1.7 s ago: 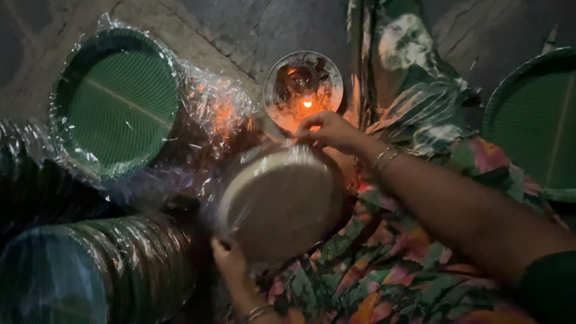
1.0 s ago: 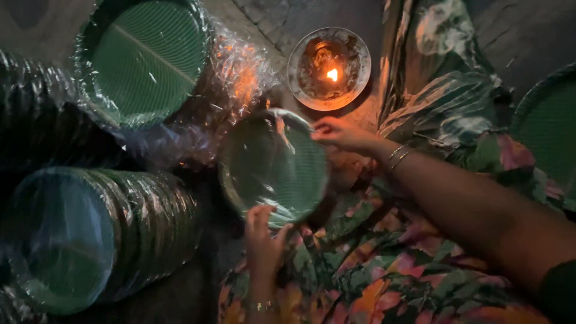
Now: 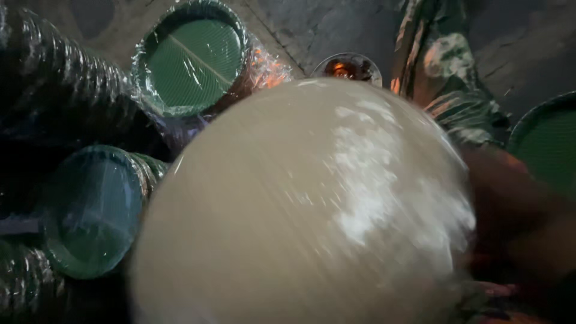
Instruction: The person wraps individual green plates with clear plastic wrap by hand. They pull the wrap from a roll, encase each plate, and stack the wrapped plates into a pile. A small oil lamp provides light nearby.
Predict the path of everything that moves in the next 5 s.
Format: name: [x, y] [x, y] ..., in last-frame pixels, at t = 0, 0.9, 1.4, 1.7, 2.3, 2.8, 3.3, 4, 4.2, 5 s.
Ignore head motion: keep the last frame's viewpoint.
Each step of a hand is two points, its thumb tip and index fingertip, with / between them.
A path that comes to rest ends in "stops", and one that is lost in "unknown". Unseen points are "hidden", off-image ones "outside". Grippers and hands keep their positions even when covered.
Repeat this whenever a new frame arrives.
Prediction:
green plates in clear plastic wrap: [301, 225] [317, 176] [303, 190] [309, 208] [317, 187] [300, 187] [135, 240] [22, 245] stops
green plates in clear plastic wrap: [191, 59] [191, 59] [191, 59] [191, 59] [191, 59] [191, 59] [191, 59] [191, 59] [191, 59] [198, 142]
left hand: [227, 225]/[227, 224] [256, 159]/[256, 160] [234, 170]/[234, 174] [264, 183]/[263, 178] [254, 186]/[256, 188] [263, 194]/[237, 183] [123, 302]/outside [174, 196]/[108, 192] [151, 169]/[135, 152] outside
right hand: [345, 131]/[346, 132] [349, 115]/[350, 111] [337, 146]/[339, 136] [313, 171]/[307, 167] [340, 121]/[341, 120] [344, 141]/[343, 142] [215, 227]/[199, 224] [195, 175]/[181, 166] [227, 135]/[210, 96] [260, 113]/[254, 115]

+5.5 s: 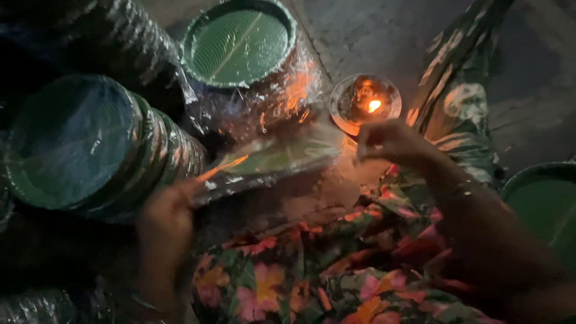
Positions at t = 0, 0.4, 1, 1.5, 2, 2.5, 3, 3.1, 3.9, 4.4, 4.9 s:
green plates in clear plastic wrap: [281, 157] [300, 156] [295, 157] [333, 195] [293, 181] [316, 165] [303, 173] [303, 179] [313, 177] [311, 168] [289, 188]
left hand: [183, 197]/[191, 193] [252, 187]/[231, 189] [265, 197]/[269, 197] [198, 152]/[196, 144] [218, 143]/[220, 140] [298, 96]/[294, 92] [273, 109]/[275, 109] [276, 118]/[274, 120] [231, 151]/[250, 162] [282, 166]/[262, 158] [246, 190]/[225, 170]
right hand: [360, 156]/[363, 154] [341, 163]/[351, 145] [347, 161]/[349, 167] [339, 121]/[334, 121] [343, 127]/[349, 122] [372, 119]/[378, 119] [358, 143]/[357, 134] [349, 155]/[343, 148] [349, 114]/[348, 110] [371, 115]/[371, 119] [346, 162]/[348, 153]

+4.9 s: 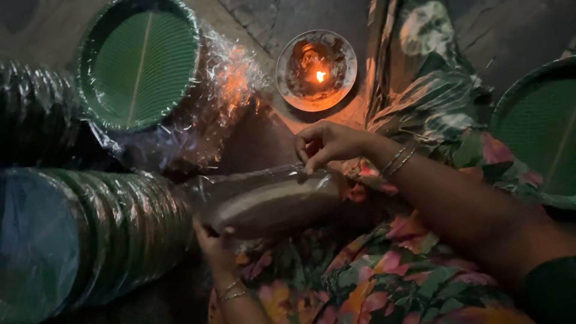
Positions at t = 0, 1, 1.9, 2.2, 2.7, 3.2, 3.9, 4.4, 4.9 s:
green plates in clear plastic wrap: [272, 202] [260, 177] [239, 174] [270, 177] [297, 155] [276, 187] [297, 164] [273, 172] outside
left hand: [227, 226]/[202, 211] [257, 239]/[250, 234] [163, 208]/[167, 203] [185, 182]/[192, 184] [229, 151]/[230, 153] [208, 167]/[209, 163] [235, 178]/[241, 179] [233, 190]/[207, 177] outside
right hand: [307, 173]/[306, 162] [328, 178]/[331, 166] [294, 132]/[293, 123] [309, 121]/[304, 113] [327, 90]/[342, 82] [298, 152]/[295, 149] [318, 92]/[320, 95] [318, 123]/[315, 119] [131, 263]/[116, 266]

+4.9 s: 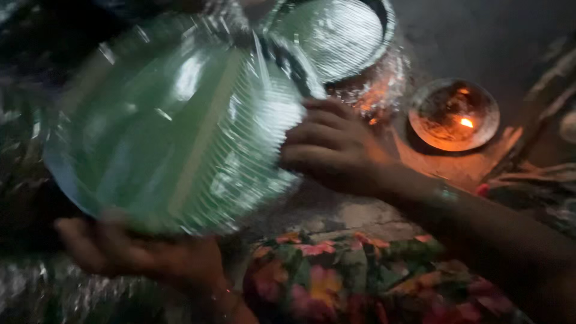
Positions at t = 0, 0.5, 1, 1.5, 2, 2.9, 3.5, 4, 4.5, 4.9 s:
green plates in clear plastic wrap: [183, 126] [144, 83] stops
green plates in clear plastic wrap: [333, 36] [333, 36] [317, 17] [343, 51] [348, 148] [349, 165] [405, 257] [348, 179] [369, 182] [374, 175]
left hand: [199, 197]/[118, 212] [269, 161]/[224, 143] [278, 34]/[283, 11] outside [245, 181]/[255, 181] [313, 202]/[314, 201] [275, 155]/[272, 158] [288, 131]/[290, 131] [345, 113]/[345, 112] [358, 104]/[356, 103]
right hand: [288, 166]/[285, 160] [266, 119]/[252, 104] [378, 100]/[409, 47] [432, 89]/[418, 61] [450, 158]/[445, 161] [410, 188]/[400, 191] [447, 157]/[435, 143] [421, 143]/[421, 147] [434, 137]/[433, 134] [441, 128]/[451, 128]

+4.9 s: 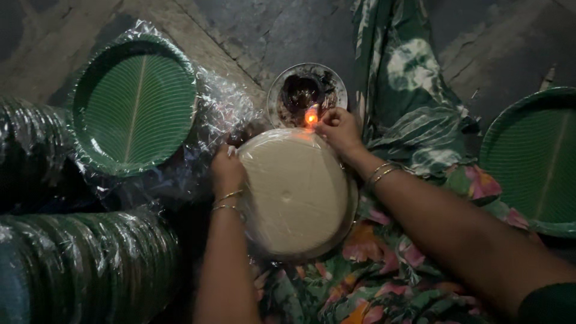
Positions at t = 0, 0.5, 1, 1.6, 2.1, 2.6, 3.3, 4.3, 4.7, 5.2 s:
green plates in clear plastic wrap: [293, 193] [264, 243] [282, 236] [289, 196] [282, 209] [264, 241] [250, 203] [123, 201] [255, 222] [294, 182]
left hand: [232, 151]/[232, 149] [201, 220]/[202, 215] [175, 251]/[181, 226] [250, 222]/[223, 211] [232, 228]/[215, 222] [230, 253]/[198, 242] [252, 260]/[244, 256] [122, 293]/[120, 283] [182, 218]/[183, 216] [229, 174]/[228, 176]
right hand: [313, 127]/[321, 123] [265, 207]/[272, 200] [216, 261]/[204, 243] [317, 126]/[317, 127] [309, 138]/[311, 142] [299, 199]/[299, 188] [317, 198]/[321, 191] [302, 177]/[293, 182] [289, 155]/[288, 150] [321, 118]/[332, 114]

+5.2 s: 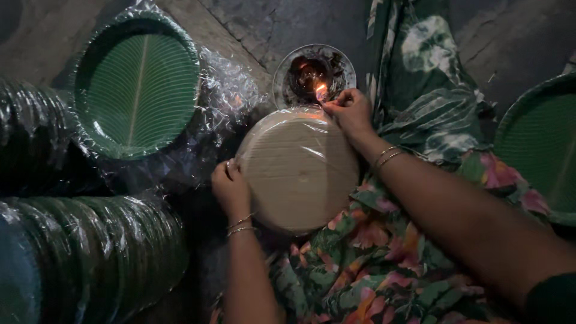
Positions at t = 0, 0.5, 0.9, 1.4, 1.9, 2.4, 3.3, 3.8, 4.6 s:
green plates in clear plastic wrap: [298, 170] [273, 216] [267, 265] [285, 181] [239, 262] outside outside stops
green plates in clear plastic wrap: [137, 87] [137, 87] [137, 87] [137, 87] [137, 87] [137, 87] [137, 87] [110, 104] [254, 195]
left hand: [232, 162]/[231, 164] [199, 189]/[202, 189] [247, 188]/[250, 185] [246, 204]/[235, 198] [220, 240]/[191, 214] [113, 285]/[36, 303] [183, 216]/[117, 217] [43, 187]/[44, 173] [46, 251]/[69, 252]
right hand: [326, 106]/[337, 102] [305, 174]/[298, 168] [268, 194]/[264, 188] [322, 105]/[320, 106] [317, 186]/[303, 175] [132, 253]/[111, 258] [218, 167]/[197, 152] [196, 103]/[165, 95] [250, 61]/[258, 64]

